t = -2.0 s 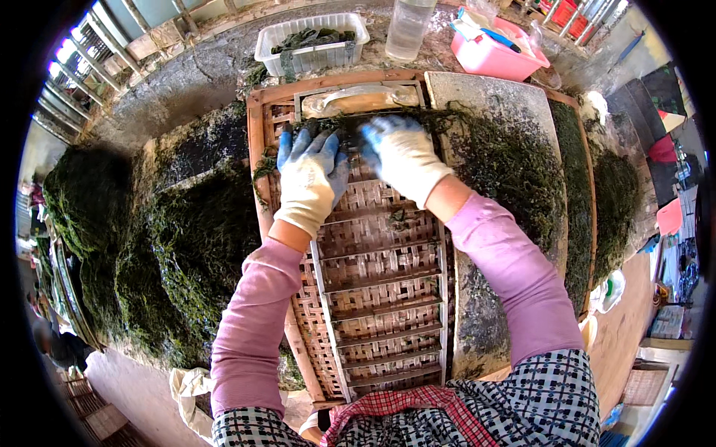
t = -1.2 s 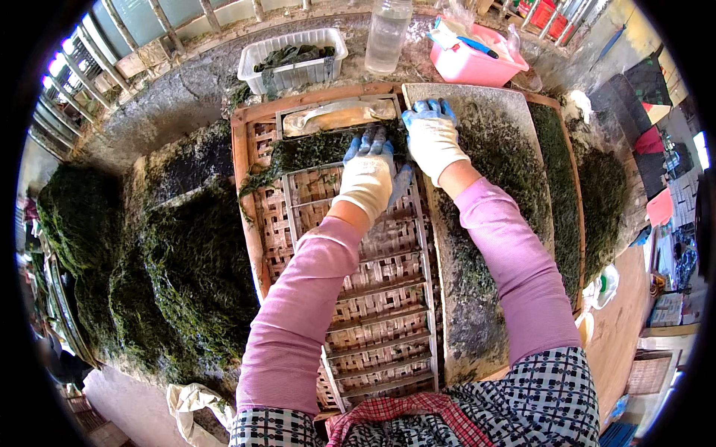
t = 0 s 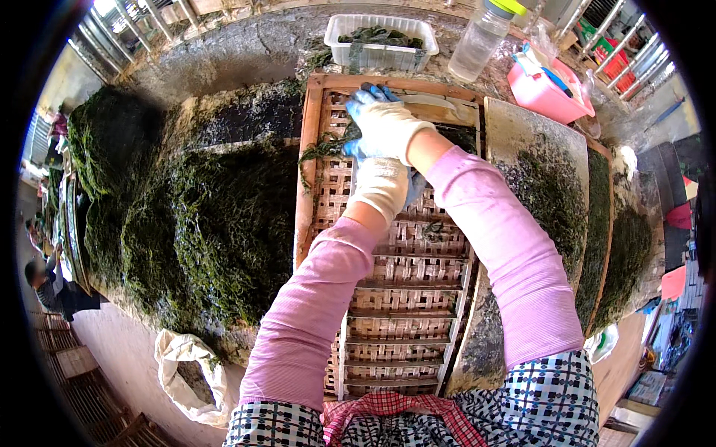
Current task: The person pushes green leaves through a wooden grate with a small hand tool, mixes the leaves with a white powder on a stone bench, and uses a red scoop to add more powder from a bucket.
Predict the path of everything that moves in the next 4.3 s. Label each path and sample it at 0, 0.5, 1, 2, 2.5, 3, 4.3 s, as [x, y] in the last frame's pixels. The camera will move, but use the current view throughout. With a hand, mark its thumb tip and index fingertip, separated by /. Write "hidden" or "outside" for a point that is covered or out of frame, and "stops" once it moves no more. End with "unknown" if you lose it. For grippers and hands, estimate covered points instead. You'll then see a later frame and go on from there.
wooden press block with metal handle: [427, 107] [427, 107] [427, 107] [427, 107] [415, 111] [418, 129] [417, 134]
bunch of dark green seaweed strands: [403, 141] [403, 141] [425, 139] [407, 137] [410, 108] stops
left hand: [413, 174]/[400, 144] [417, 171]/[403, 152] [411, 141]/[399, 138] [386, 154]/[378, 138] [376, 148]/[361, 120] [380, 146]/[360, 119] [258, 359]/[248, 342]
right hand: [351, 141]/[350, 102] [381, 128]/[379, 113] [452, 144]/[440, 125] [419, 138]/[416, 123] [430, 109]/[436, 107] [437, 125]/[434, 117] [265, 238]/[251, 214]

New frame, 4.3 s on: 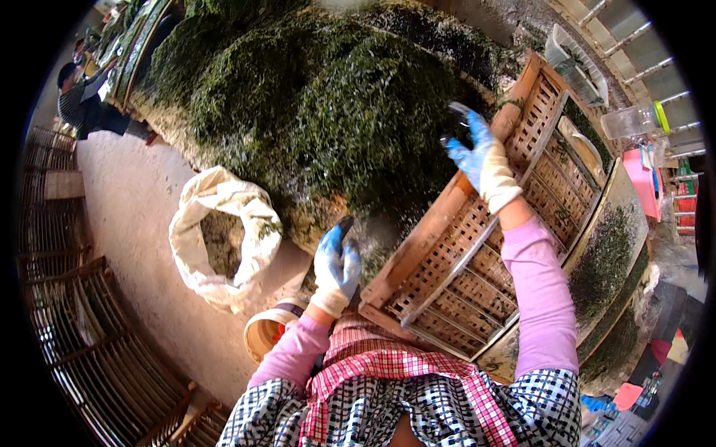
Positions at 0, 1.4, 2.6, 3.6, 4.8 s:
bunch of dark green seaweed strands: hidden outside [339, 132] [303, 93] outside
left hand: [351, 245]/[347, 221] [248, 138]/[264, 119] [339, 51]/[348, 72] [278, 46]/[319, 37] unknown

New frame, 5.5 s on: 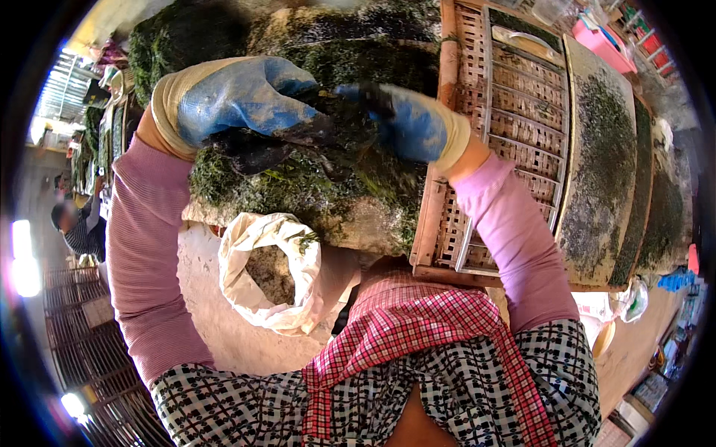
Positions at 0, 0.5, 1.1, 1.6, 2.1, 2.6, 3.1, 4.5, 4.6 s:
bunch of dark green seaweed strands: [336, 125] [472, 107] [516, 49] [519, 67] [523, 68] [532, 71] [528, 72] [519, 66] [517, 66]
handful of loose seaweed scraps: hidden hidden hidden hidden hidden [601, 101] [616, 105] [505, 42] [503, 44]
left hand: [277, 138]/[300, 119] [445, 94]/[436, 104] [482, 35]/[483, 41] [505, 80]/[495, 55] [509, 83]/[504, 61] [508, 79]/[503, 62] [503, 77]/[500, 61] [509, 72]/[501, 63] [507, 73]/[499, 64]
right hand: [366, 122]/[338, 96] [520, 128]/[502, 120] [550, 63]/[546, 58] [547, 76]/[550, 71] [568, 86]/[559, 66] [603, 94]/[602, 81] [619, 112]/[617, 100] [509, 46]/[509, 36] [509, 49]/[510, 40]

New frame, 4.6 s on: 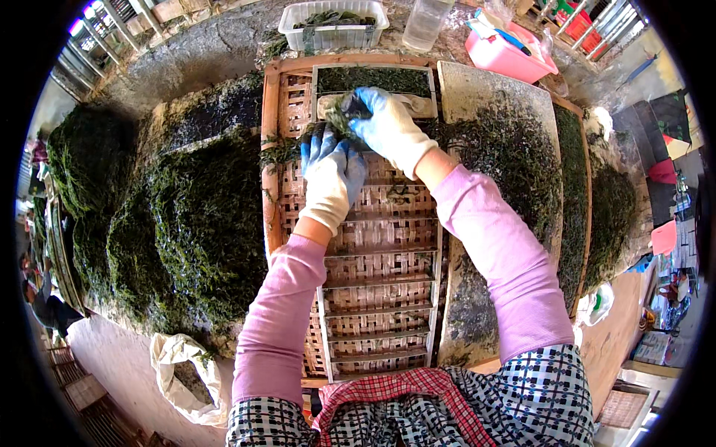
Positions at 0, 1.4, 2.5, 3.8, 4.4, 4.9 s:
bunch of dark green seaweed strands: [367, 140] [374, 135] [375, 135] [367, 136] [384, 136] [376, 135]
left hand: [351, 156]/[344, 144] [348, 162]/[341, 147] [380, 162]/[368, 144] [380, 173]/[367, 168] [373, 138]/[361, 127] [293, 118]/[304, 101]
right hand: [350, 122]/[351, 107] [414, 163]/[398, 140] [408, 138]/[407, 128] [342, 131]/[337, 120] [399, 147]/[393, 129] [353, 151]/[333, 131]

